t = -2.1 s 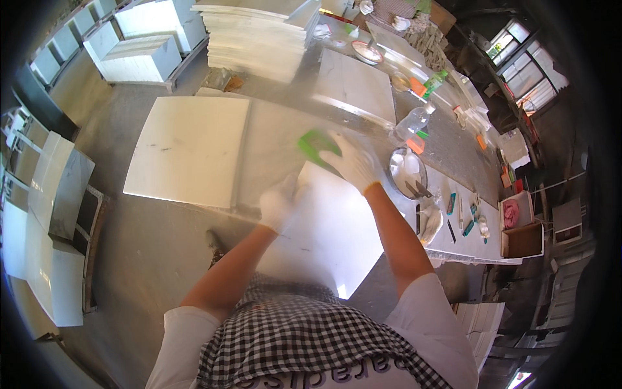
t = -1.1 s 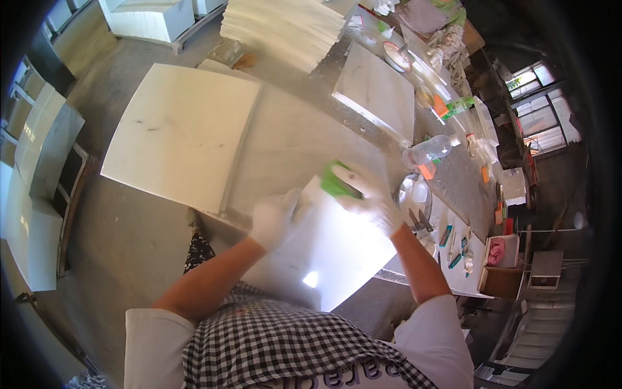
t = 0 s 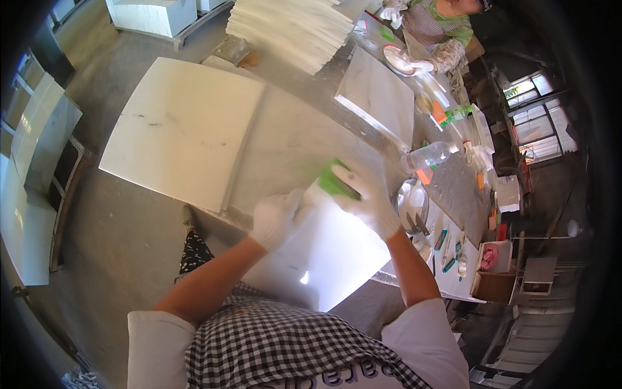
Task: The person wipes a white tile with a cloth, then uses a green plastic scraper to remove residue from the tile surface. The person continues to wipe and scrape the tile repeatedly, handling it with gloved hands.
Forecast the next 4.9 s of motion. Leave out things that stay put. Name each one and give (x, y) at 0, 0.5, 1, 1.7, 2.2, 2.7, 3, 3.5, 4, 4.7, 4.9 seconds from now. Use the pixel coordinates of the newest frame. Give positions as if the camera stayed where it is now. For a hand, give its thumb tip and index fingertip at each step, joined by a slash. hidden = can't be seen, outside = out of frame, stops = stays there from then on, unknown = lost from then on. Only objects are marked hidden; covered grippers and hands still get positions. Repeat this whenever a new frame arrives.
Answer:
white marble tile: (319, 243) (319, 243) (320, 243) (319, 244) (321, 244) (314, 246) (319, 250) (319, 255) (315, 242) (314, 245) (315, 231)
green plastic scraper block: (339, 181) (348, 192) (341, 185) (338, 181) (343, 184) (334, 149) (348, 157) stops
left hand: (309, 207)/(298, 200) (307, 208)/(301, 193) (308, 210)/(299, 201) (308, 207)/(301, 196) (309, 206)/(300, 194) (309, 205)/(298, 194) (307, 204)/(294, 196) (302, 200)/(300, 189) (314, 200)/(302, 194) (313, 186)/(300, 180) (304, 168)/(289, 153)
right hand: (339, 195)/(335, 165) (345, 196)/(337, 168) (340, 192)/(332, 167) (343, 192)/(336, 166) (344, 200)/(340, 172) (331, 155)/(336, 133) (315, 175)/(322, 150) (308, 182)/(315, 166) (353, 214)/(362, 200) (340, 277)/(339, 270) (327, 291)/(323, 284)

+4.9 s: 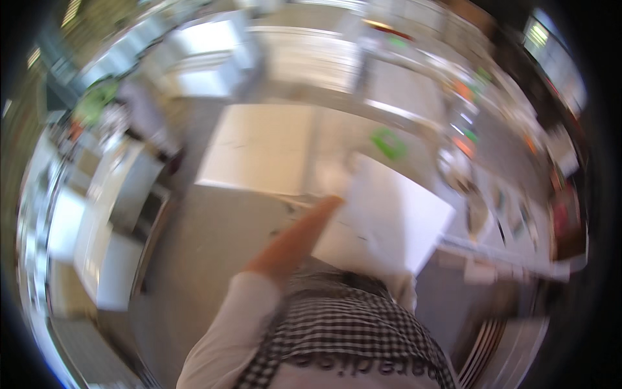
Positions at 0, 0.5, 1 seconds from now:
white marble tile: (381, 216) (380, 227) (403, 203)
left hand: (357, 162)/(345, 155) (401, 185)/(393, 169) (388, 139)/(371, 140)
right hand: (402, 276)/(400, 273) (391, 287)/(383, 285) (441, 267)/(435, 260)

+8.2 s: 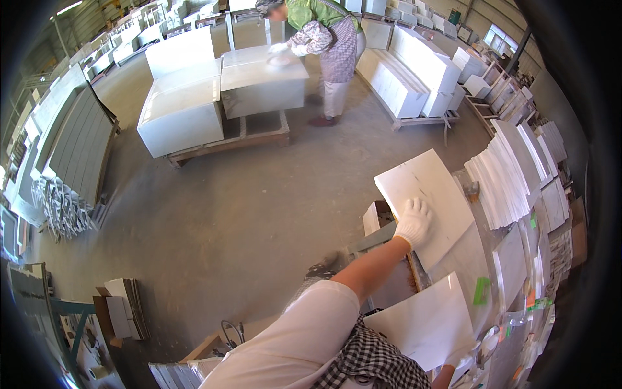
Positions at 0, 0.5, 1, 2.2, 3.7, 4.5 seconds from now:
left hand: (426, 224)/(424, 214) (428, 227)/(422, 215) (425, 226)/(420, 213) (422, 221)/(420, 208) (441, 269)/(447, 253) (449, 288)/(457, 271)

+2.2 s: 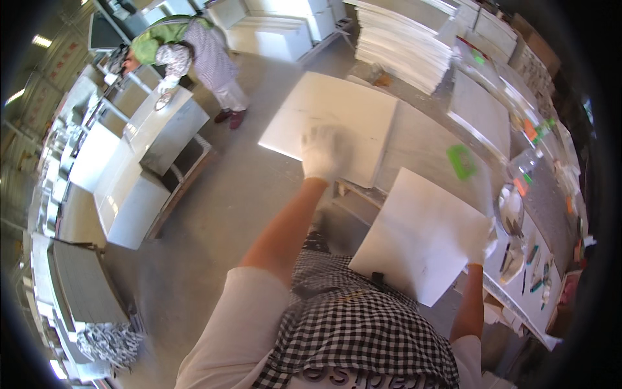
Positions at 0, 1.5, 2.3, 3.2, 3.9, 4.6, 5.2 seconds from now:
white marble tile: (422, 235) (421, 237) (422, 239) (415, 248) (412, 257) (417, 262) (406, 265)
left hand: (340, 142)/(329, 132) (396, 170)/(391, 151) (419, 182)/(415, 161) (403, 224)/(390, 200) (398, 241)/(389, 216) (402, 237)/(383, 213) (387, 257)/(371, 226)
right hand: (489, 218)/(486, 218) (400, 199)/(409, 184) (448, 273)/(460, 268) (441, 290)/(432, 285) (434, 293)/(435, 283) (438, 295)/(441, 284) (422, 294)/(425, 286)

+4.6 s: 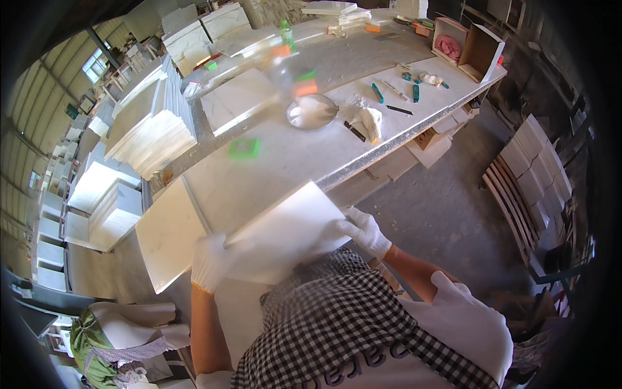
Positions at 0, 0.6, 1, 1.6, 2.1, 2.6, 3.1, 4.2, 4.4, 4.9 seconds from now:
white marble tile: (287, 236) (275, 251) (275, 253) (289, 233) (306, 231) (307, 155) (300, 182) (210, 211) (221, 201) (222, 219)
left hand: (249, 244)/(225, 249) (241, 269)/(228, 263) (240, 268)/(231, 261) (242, 247)/(238, 245) (255, 225)/(242, 224) (250, 130)/(237, 119) (251, 146)/(253, 131) (217, 249)/(216, 243) (215, 251)/(211, 244) (190, 280)/(183, 263)
right hand: (338, 223)/(335, 214) (320, 243)/(321, 234) (322, 240)/(322, 232) (349, 230)/(359, 220) (354, 230)/(353, 216) (367, 191)/(369, 184) (334, 222)/(331, 208) (233, 167)/(233, 135) (220, 137)/(229, 125) (279, 142)/(268, 145)

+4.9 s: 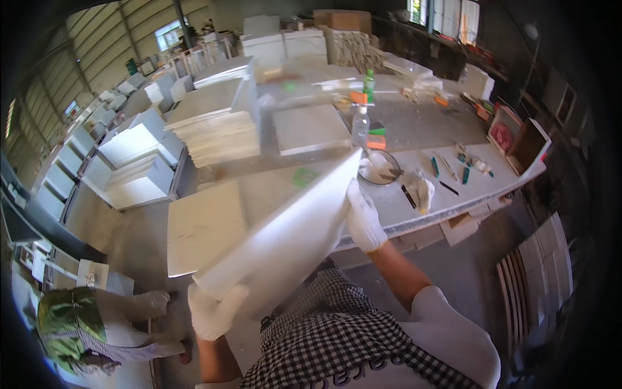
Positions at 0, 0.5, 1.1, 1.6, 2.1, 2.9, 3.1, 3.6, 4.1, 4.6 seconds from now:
white marble tile: (287, 238) (332, 253) (332, 254) (336, 238) (339, 231) (339, 229) stops
thin metal blade: hidden (389, 175) (389, 175) (389, 175) (385, 176) (372, 178) (371, 179) (372, 167) (355, 174) (355, 175)
left hand: (246, 285)/(239, 265) (320, 250)/(310, 242) (332, 230)/(322, 227) (330, 207)/(321, 211) (338, 199)/(331, 202) (332, 190)/(334, 186) (334, 188)/(340, 181) stops
right hand: (353, 187)/(339, 185) (387, 240)/(371, 236) (375, 249)/(360, 255) (393, 242)/(395, 243) (388, 179)/(388, 174) (379, 179)/(377, 179) (377, 177)/(374, 175) (382, 173)/(378, 172) (369, 183)/(366, 182) (370, 192)/(366, 186)

